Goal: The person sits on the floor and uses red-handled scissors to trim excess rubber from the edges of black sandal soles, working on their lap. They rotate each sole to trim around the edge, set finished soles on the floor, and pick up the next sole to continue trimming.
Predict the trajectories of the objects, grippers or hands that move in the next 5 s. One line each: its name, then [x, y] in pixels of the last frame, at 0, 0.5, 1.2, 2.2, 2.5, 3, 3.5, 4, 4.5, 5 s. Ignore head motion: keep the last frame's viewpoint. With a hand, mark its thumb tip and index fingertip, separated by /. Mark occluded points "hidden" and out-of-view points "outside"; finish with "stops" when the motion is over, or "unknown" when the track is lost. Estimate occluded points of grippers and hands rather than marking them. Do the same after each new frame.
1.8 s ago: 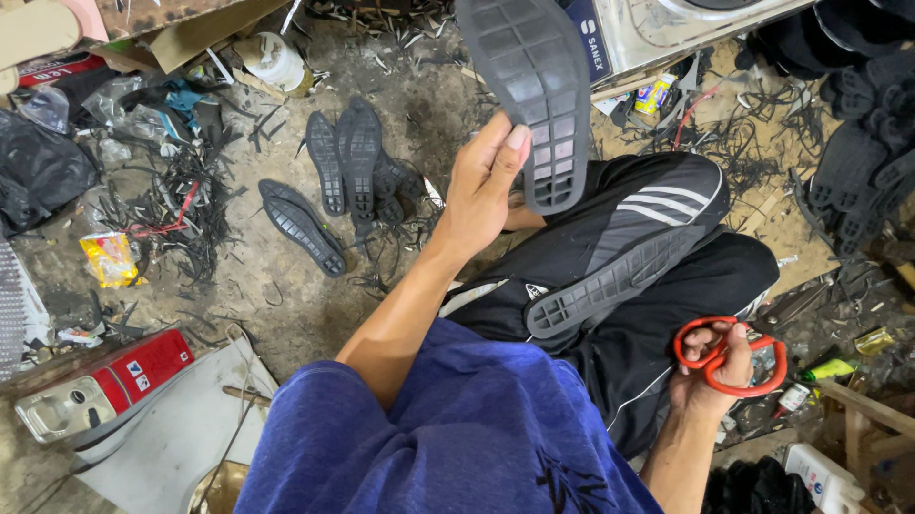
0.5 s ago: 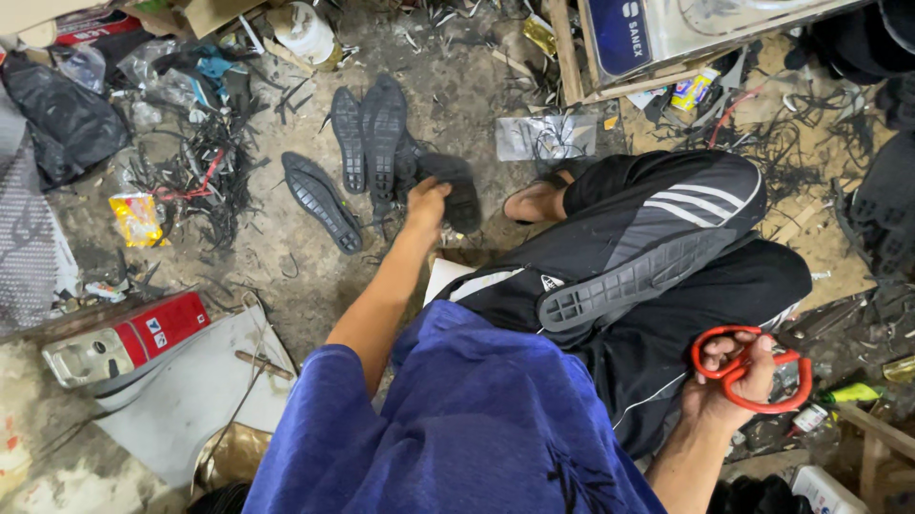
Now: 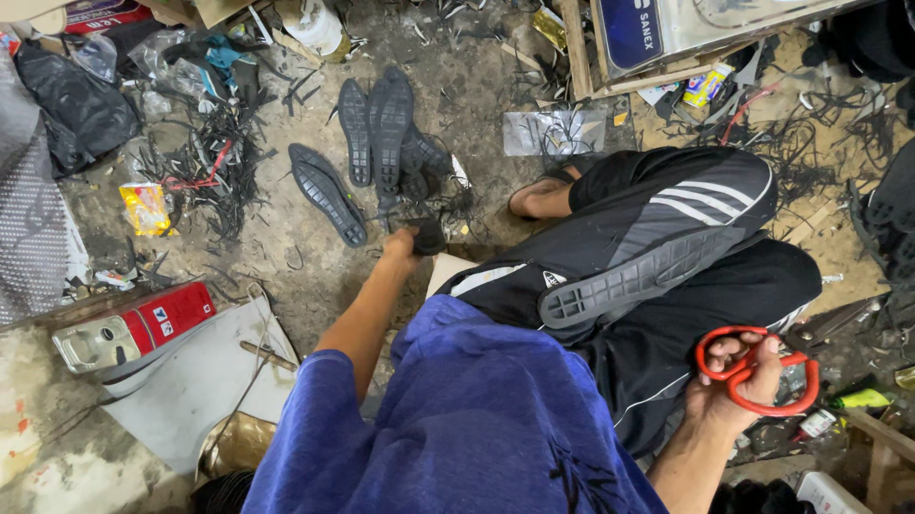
red-handled scissors: [755, 368] [748, 368] [713, 358] [686, 316] [646, 282] [684, 322] [642, 339] [636, 366] [648, 346] [651, 337]
black rubber sole: [425, 233] [493, 95] stops
black rubber sole: [638, 277] [638, 277] [588, 270] [596, 243] [598, 258] [597, 277] [581, 246] [714, 238] [737, 191] [724, 204]
left hand: [428, 200]/[430, 193] [477, 158]/[469, 138] [640, 221]/[660, 175] [641, 222]/[667, 179] [650, 219]/[681, 196] [581, 294]/[588, 274] [586, 253]/[601, 221] [703, 261]/[750, 178] [727, 234]/[762, 138] [717, 248]/[750, 156]
right hand: [793, 328]/[753, 330] [789, 330]/[751, 324] [742, 322]/[717, 315] [680, 289]/[670, 288] [636, 271]/[666, 271] [685, 284]/[710, 284] [633, 314]/[625, 319] [614, 352]/[613, 361] [612, 350]/[672, 340] [610, 338]/[657, 349]

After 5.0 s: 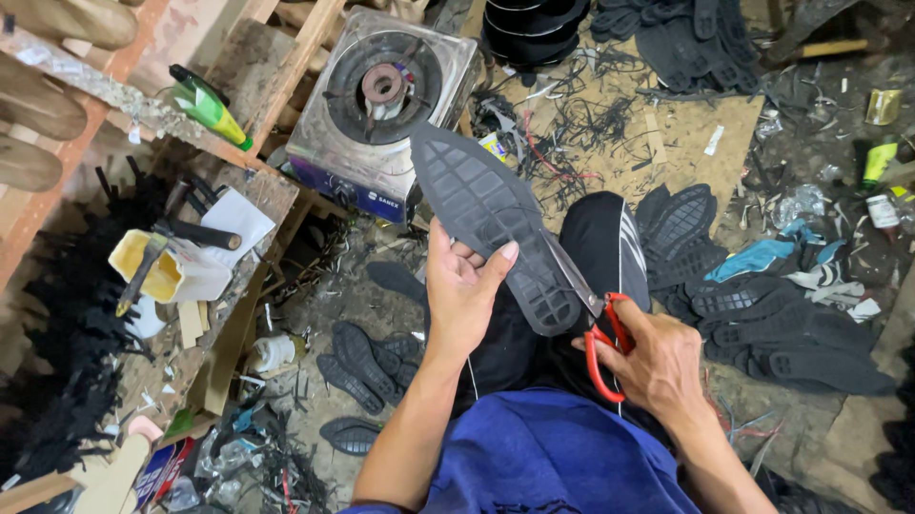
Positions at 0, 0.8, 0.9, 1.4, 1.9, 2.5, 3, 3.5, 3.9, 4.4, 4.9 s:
red-handled scissors: [599, 314] [588, 310] [588, 310] [588, 298] [630, 281] [611, 310] [602, 313] [596, 305] [578, 295] [612, 302] [573, 309]
black rubber sole: [493, 226] [499, 244] [498, 244] [517, 255] [514, 275] [522, 280] [497, 260] [501, 278] [515, 272] [443, 121] [443, 219]
left hand: [512, 249]/[470, 199] [519, 273]/[476, 224] [518, 271]/[476, 221] [526, 281]/[499, 237] [521, 283]/[513, 258] [496, 255]/[489, 219] [479, 250]/[464, 217] [480, 258]/[470, 223] [513, 283]/[507, 251] [391, 231]/[354, 203] [463, 256]/[426, 209]
right hand: [576, 344]/[615, 316] [570, 343]/[603, 301] [568, 343]/[601, 304] [562, 329]/[600, 296] [628, 299]/[596, 305] [570, 341]/[586, 322] [587, 337]/[607, 324] [575, 338]/[602, 296] [558, 338]/[596, 290] [593, 321]/[607, 308] [559, 347]/[586, 297]

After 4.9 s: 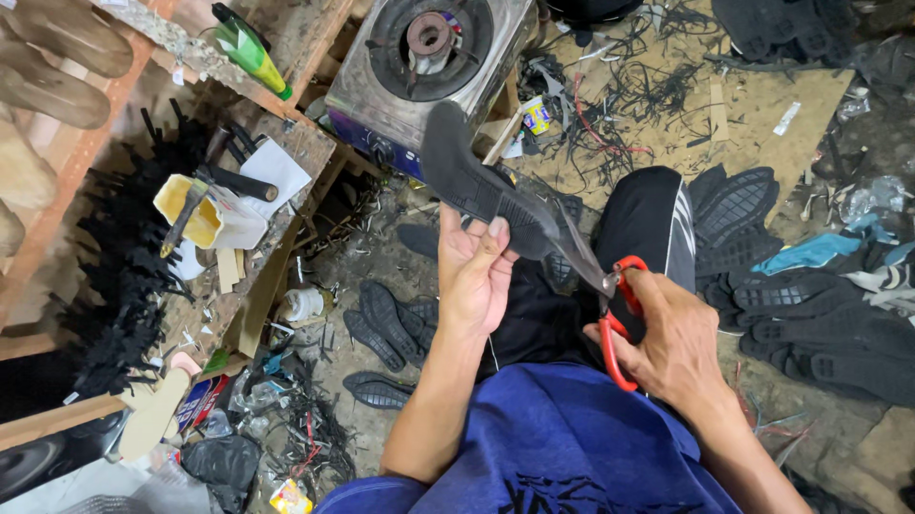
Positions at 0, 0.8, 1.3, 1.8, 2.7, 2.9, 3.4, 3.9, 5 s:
red-handled scissors: [609, 290] [598, 292] [611, 294] [606, 295] [592, 305] [593, 301] [596, 300] [584, 298] [612, 285]
black rubber sole: [482, 186] [464, 173] [470, 184] [499, 207] [495, 208] [501, 211] [490, 203] [502, 210] [515, 217]
left hand: [500, 226]/[465, 174] [504, 236]/[452, 164] [494, 234]/[459, 169] [484, 226]/[499, 185] [495, 231]/[494, 190] [494, 228]/[493, 187] [491, 230]/[485, 189] [493, 231]/[506, 198] [510, 233]/[508, 211]
right hand: [590, 328]/[624, 279] [577, 334]/[617, 289] [591, 328]/[629, 304] [585, 333]/[624, 309] [576, 339]/[611, 314] [581, 341]/[613, 322] [587, 335]/[615, 319] [575, 337]/[602, 295] [599, 309]/[606, 297]

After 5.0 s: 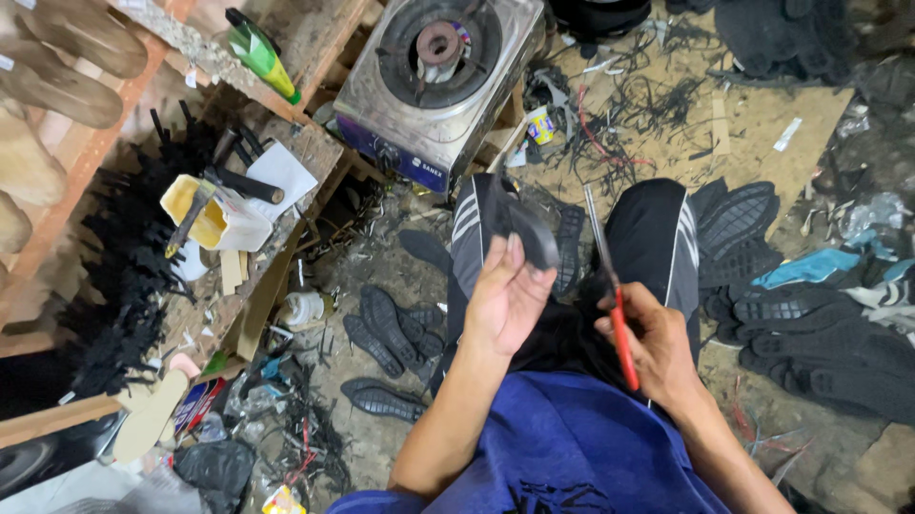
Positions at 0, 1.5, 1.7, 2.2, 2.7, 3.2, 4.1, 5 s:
red-handled scissors: [615, 296] [809, 316] [820, 340] [720, 313] [633, 316] [612, 322] [597, 316] [603, 293]
black rubber sole: [520, 226] [512, 224] [513, 220] [530, 215] [514, 237] [455, 188] [515, 214] [533, 246]
left hand: [515, 242]/[514, 219] [516, 232]/[514, 212] [518, 226]/[517, 209] [531, 228]/[529, 196] [504, 253]/[503, 218] [478, 228]/[460, 187] [513, 227]/[506, 188] [541, 261]/[539, 215]
right hand: [602, 319]/[609, 307] [819, 303]/[772, 308] [828, 324]/[782, 328] [677, 329]/[708, 312] [602, 338]/[628, 344] [596, 361]/[624, 336] [590, 333]/[596, 311] [596, 319]/[603, 311]

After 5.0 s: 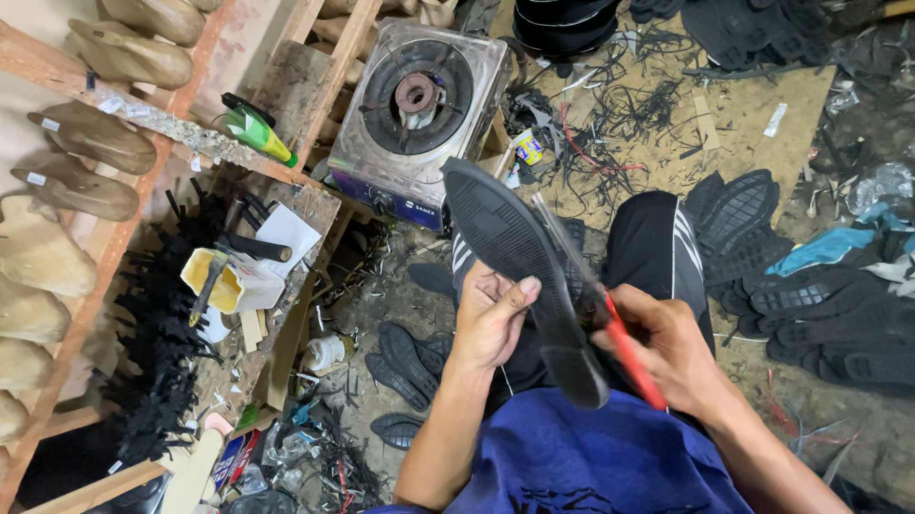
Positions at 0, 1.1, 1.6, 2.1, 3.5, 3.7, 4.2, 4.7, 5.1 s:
red-handled scissors: [603, 307] [610, 305] [613, 302] [621, 306] [623, 318] [632, 324] [661, 300] [603, 305] [601, 307]
black rubber sole: [526, 271] [523, 289] [524, 293] [517, 284] [506, 301] [508, 301] [471, 136] [482, 240] [488, 246]
left hand: [536, 286]/[528, 241] [511, 271]/[501, 235] [515, 278]/[510, 240] [508, 281]/[508, 241] [493, 302]/[513, 268] [492, 308]/[508, 275] [467, 248]/[439, 207] [506, 260]/[499, 226] [500, 266]/[472, 226]
right hand: [599, 334]/[607, 324] [592, 351]/[629, 301] [596, 350]/[633, 306] [607, 355]/[653, 317] [617, 367]/[644, 306] [633, 364]/[649, 312] [648, 322]/[649, 320] [583, 356]/[615, 294] [581, 358]/[616, 293]

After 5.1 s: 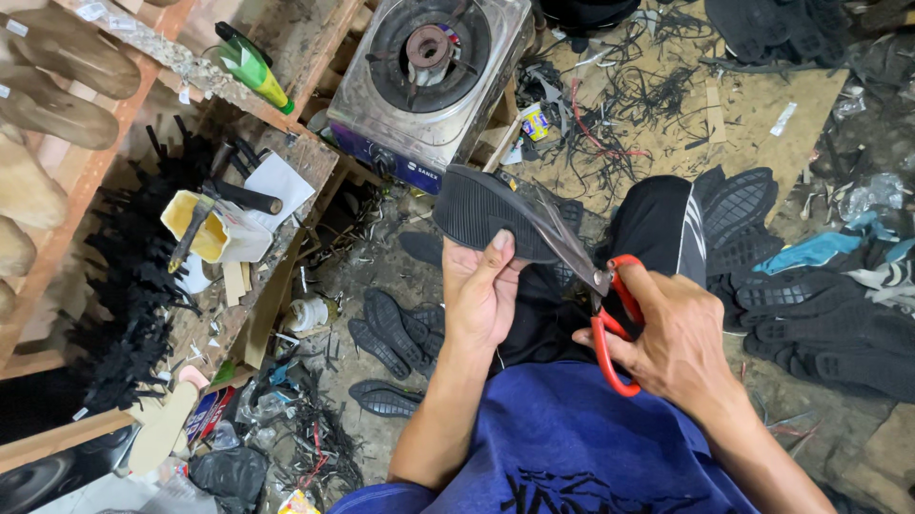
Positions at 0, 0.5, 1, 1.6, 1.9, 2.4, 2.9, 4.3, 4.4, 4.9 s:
red-handled scissors: [602, 287] [605, 278] [589, 269] [602, 289] [596, 284] [594, 288] [595, 304] stops
black rubber sole: [493, 216] [492, 211] [517, 234] [479, 207] [482, 206] [481, 209] [479, 211] [484, 214] [486, 214] [498, 225]
left hand: [505, 237]/[478, 193] [490, 232]/[490, 213] [516, 241]/[560, 237] [485, 229]/[486, 202] [489, 231]/[487, 200] [501, 243]/[467, 191] [495, 250]/[461, 191] [497, 251]/[488, 214] [501, 255]/[494, 220] [511, 256]/[503, 218]
right hand: [576, 336]/[618, 274] [575, 326]/[621, 270] [561, 311]/[612, 261] [581, 327]/[618, 303] [573, 334]/[618, 285] [569, 340]/[611, 284] [576, 343]/[615, 306] [589, 344]/[623, 311] stops

